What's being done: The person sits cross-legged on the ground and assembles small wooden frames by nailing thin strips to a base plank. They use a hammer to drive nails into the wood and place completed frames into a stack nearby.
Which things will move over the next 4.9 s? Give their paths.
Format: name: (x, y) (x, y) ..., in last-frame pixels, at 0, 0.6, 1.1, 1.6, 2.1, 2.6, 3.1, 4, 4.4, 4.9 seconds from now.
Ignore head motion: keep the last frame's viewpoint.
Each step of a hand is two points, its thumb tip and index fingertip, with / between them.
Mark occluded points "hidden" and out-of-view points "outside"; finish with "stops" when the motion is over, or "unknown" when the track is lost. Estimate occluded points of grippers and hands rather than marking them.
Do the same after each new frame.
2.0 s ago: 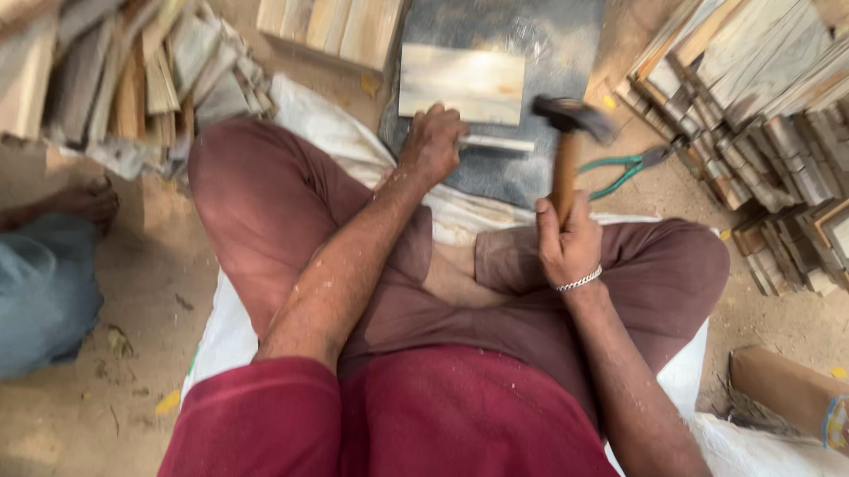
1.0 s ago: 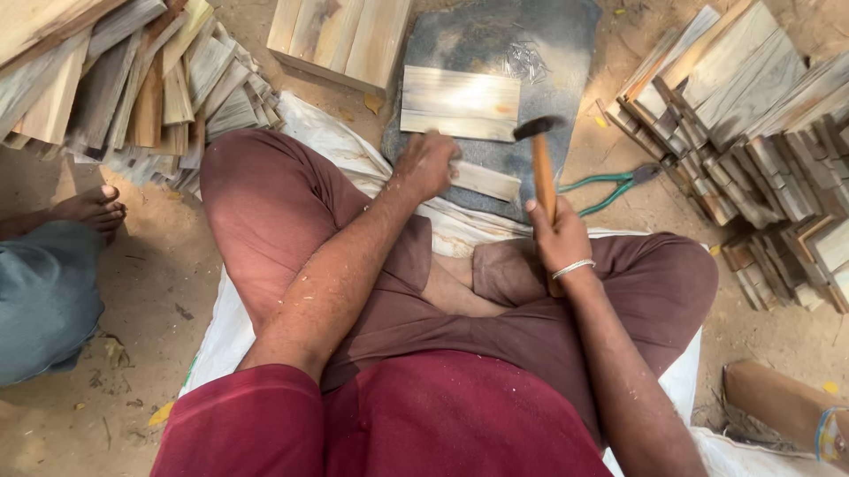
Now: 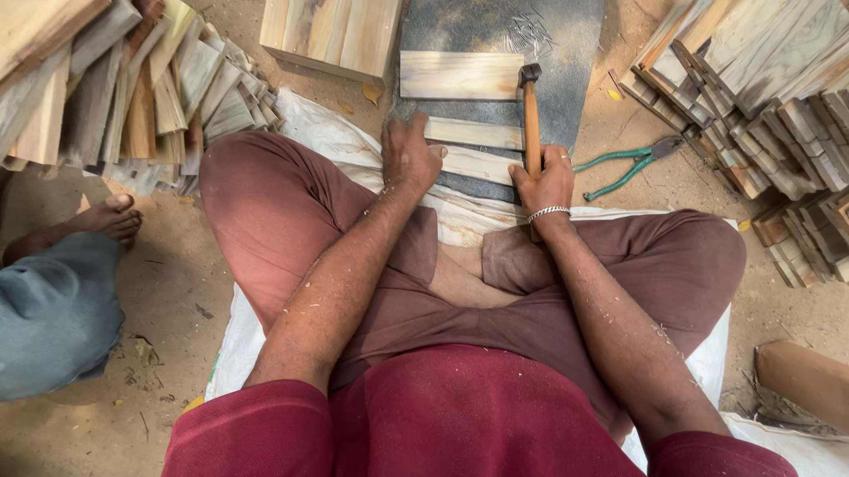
claw hammer with wooden handle: (532, 133) (543, 131) (570, 58) (561, 105) (571, 143) (574, 153) (532, 146) (591, 158) (649, 148) (565, 159)
narrow pale wooden strip: (471, 163) (472, 165) (480, 160) (478, 166) (485, 121) (486, 113) (483, 113) (496, 131) (498, 118) (494, 132)
narrow pale wooden strip: (470, 133) (475, 135) (474, 126) (471, 133) (488, 110) (488, 103) (482, 105) (488, 110) (500, 108) (493, 124)
left hand: (442, 149)/(422, 115) (445, 152)/(423, 121) (456, 163)/(464, 152) (459, 171)/(468, 153) (436, 125)/(445, 116) (444, 119)/(452, 110) (434, 127)/(449, 113) (491, 116)/(486, 99) (466, 115)/(458, 103) (452, 154)/(454, 120)
right hand: (511, 165)/(534, 156) (523, 164)/(541, 158) (576, 94)/(587, 82) (555, 142)/(563, 121) (556, 175)/(587, 133) (534, 168)/(542, 160) (532, 184)/(551, 178) (560, 202)/(564, 203) (601, 202)/(601, 203) (547, 196)/(564, 199)

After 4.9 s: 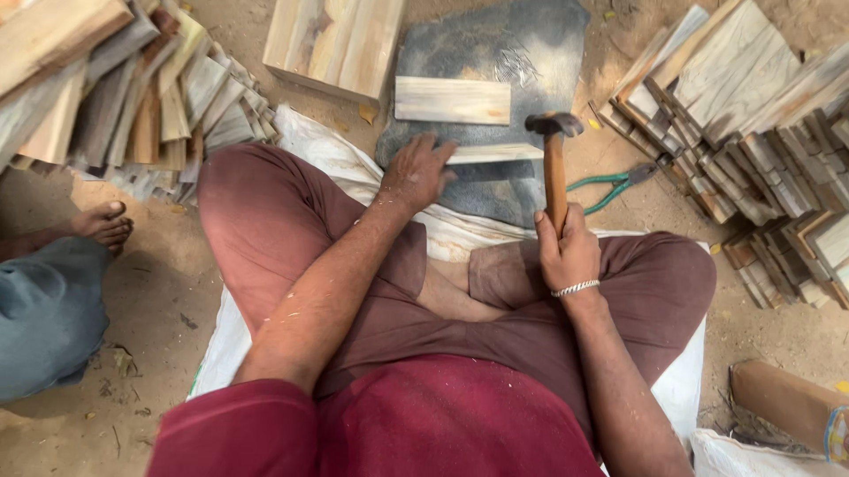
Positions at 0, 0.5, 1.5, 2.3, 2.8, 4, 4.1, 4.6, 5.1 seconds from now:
claw hammer with wooden handle: (554, 183) (562, 184) (541, 199) (542, 193) (540, 195) (530, 191) (539, 183) (544, 193) (540, 159)
narrow pale wooden strip: (488, 158) (488, 157) (489, 155) (499, 155) (500, 156) (490, 153) (490, 150) (486, 155) (473, 200)
narrow pale wooden strip: (488, 150) (488, 149) (489, 151) (499, 149) (500, 150) (490, 148) (490, 145) (486, 150) (476, 178)
left hand: (448, 177)/(451, 146) (445, 159)/(449, 152) (495, 67)/(506, 58) (489, 142)/(486, 145) (487, 143)/(487, 146) (486, 150)/(485, 148) (487, 144)/(488, 142) (479, 156)/(482, 126) (464, 206)/(470, 165)
right hand: (538, 217)/(554, 221) (545, 216)/(562, 220) (537, 224)/(557, 230) (534, 223)/(554, 229) (533, 224)/(554, 230) (534, 223)/(551, 226) (544, 218)/(561, 222) (528, 217)/(546, 215) (531, 195)/(542, 208)

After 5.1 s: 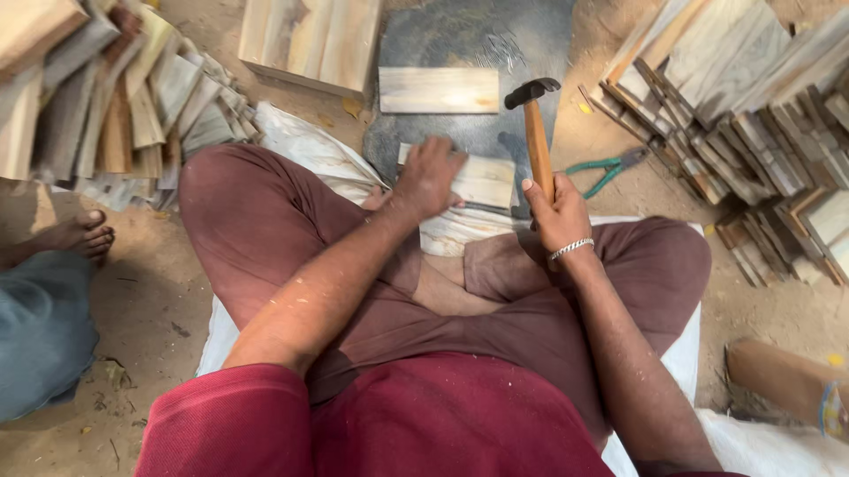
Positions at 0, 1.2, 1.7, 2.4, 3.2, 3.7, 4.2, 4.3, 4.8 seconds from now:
claw hammer with wooden handle: (539, 148) (529, 135) (525, 134) (522, 134) (585, 75) (628, 45) (557, 145) (582, 143) (619, 177)
narrow pale wooden strip: (471, 191) (473, 185) (473, 185) (471, 186) (483, 189) (485, 197) (465, 199) (473, 186) (493, 176)
narrow pale wooden strip: (474, 168) (475, 162) (477, 163) (474, 163) (485, 168) (487, 175) (471, 177) (477, 166) (497, 170)
wide pale wooden plank: (439, 90) (484, 125) (482, 125) (480, 126) (485, 126) (488, 133) (483, 134) (486, 126) (504, 155)
left hand: (462, 198)/(466, 155) (441, 153)/(427, 123) (440, 153)/(427, 128) (438, 155)/(428, 132) (467, 199)/(472, 145) (461, 185)/(472, 152) (460, 137)/(421, 80) (450, 141)/(423, 84) (431, 156)/(447, 145)
right hand: (530, 186)/(541, 199) (514, 169)/(536, 154) (514, 170)/(536, 155) (510, 172)/(533, 159) (577, 105)/(585, 113) (612, 51)/(618, 42) (531, 161)/(536, 160) (545, 162)/(550, 163) (599, 212)/(605, 203)

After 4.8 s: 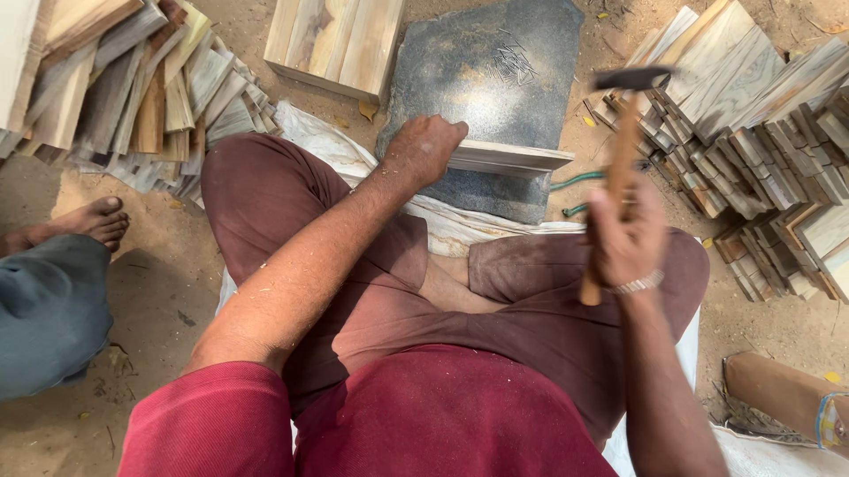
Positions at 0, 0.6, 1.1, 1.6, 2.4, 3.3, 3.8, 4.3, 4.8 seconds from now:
claw hammer with wooden handle: (620, 166) (730, 264) (662, 215) (702, 214) (620, 239) (527, 246) stops
narrow pale wooden strip: (497, 167) (491, 159) (590, 167) (626, 164) (671, 79) hidden hidden hidden hidden
narrow pale wooden strip: (501, 162) (495, 152) (592, 152) (633, 154) (690, 51) hidden hidden hidden hidden
wide pale wooden plank: (505, 151) (500, 145) (591, 135) (639, 140) (710, 22) hidden hidden hidden hidden
left hand: (437, 147)/(453, 137) (433, 144)/(451, 134) (570, 133)/(582, 117) (611, 141)/(620, 138) (662, 0)/(658, 2) (425, 128)/(422, 112) (509, 114)/(506, 99) (692, 62)/(633, 39) (676, 45)/(647, 38)
right hand: (600, 198)/(606, 190) (611, 235)/(618, 233) (629, 237)/(621, 233) (666, 239)/(651, 242) (601, 255)/(590, 266) (618, 125)/(667, 47) (681, 87)/(736, 79) (707, 126)/(672, 143) (692, 108)/(681, 145)

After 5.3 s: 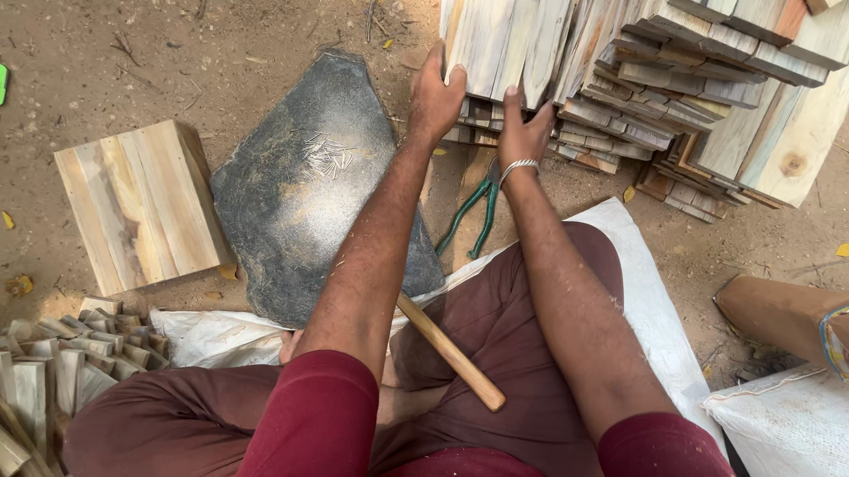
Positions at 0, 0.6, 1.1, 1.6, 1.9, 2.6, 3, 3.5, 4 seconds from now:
bunch of joined wooden panels: (501, 44) (481, 42) (489, 36) stops
wooden strip with orange stain: hidden hidden hidden outside outside (144, 285) (341, 251) stops
yellowish wooden strip: hidden hidden hidden outside outside (74, 272) (322, 235) (326, 225) (326, 225)
grey-grained wooden plank: hidden hidden hidden outside outside (48, 206) (322, 198) (323, 186) (323, 186)
left hand: (457, 67)/(433, 36) (442, 94)/(430, 84) (254, 316)/(214, 283) outside outside (188, 297)/outside (332, 283)/(272, 237) (307, 274)/(258, 248) (306, 279)/(291, 268)
right hand: (510, 89)/(554, 104) (491, 103)/(529, 90) (399, 185)/(411, 141) outside outside (172, 193)/(135, 156) (371, 246)/(370, 194) (389, 232)/(386, 194) (394, 234)/(393, 217)

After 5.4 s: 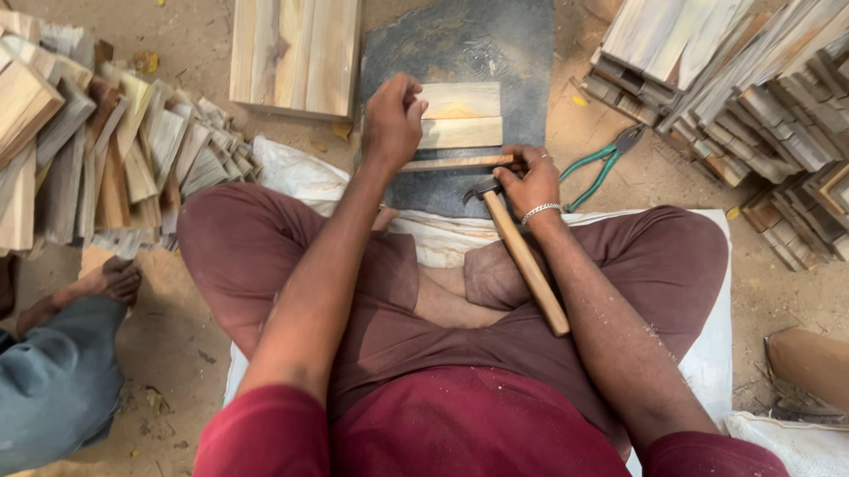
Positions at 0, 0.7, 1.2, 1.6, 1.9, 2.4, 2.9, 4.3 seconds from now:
claw hammer with wooden handle: (521, 254) (521, 254) (521, 254) (510, 244) (545, 188) (525, 175) (509, 172) (517, 169)
left hand: (423, 103)/(414, 92) (451, 75)/(458, 65) (440, 136)/(442, 135) (443, 141)/(441, 144) (443, 140)/(441, 144) (440, 144)/(439, 146) (440, 143)/(440, 147) (438, 145)/(436, 134)
right hand: (499, 173)/(508, 153) (500, 164)/(507, 152) (497, 161)/(509, 142) (488, 249)/(507, 206) (525, 227)/(535, 201) (511, 211)/(518, 200) (499, 210)/(508, 203) (507, 198)/(520, 206)

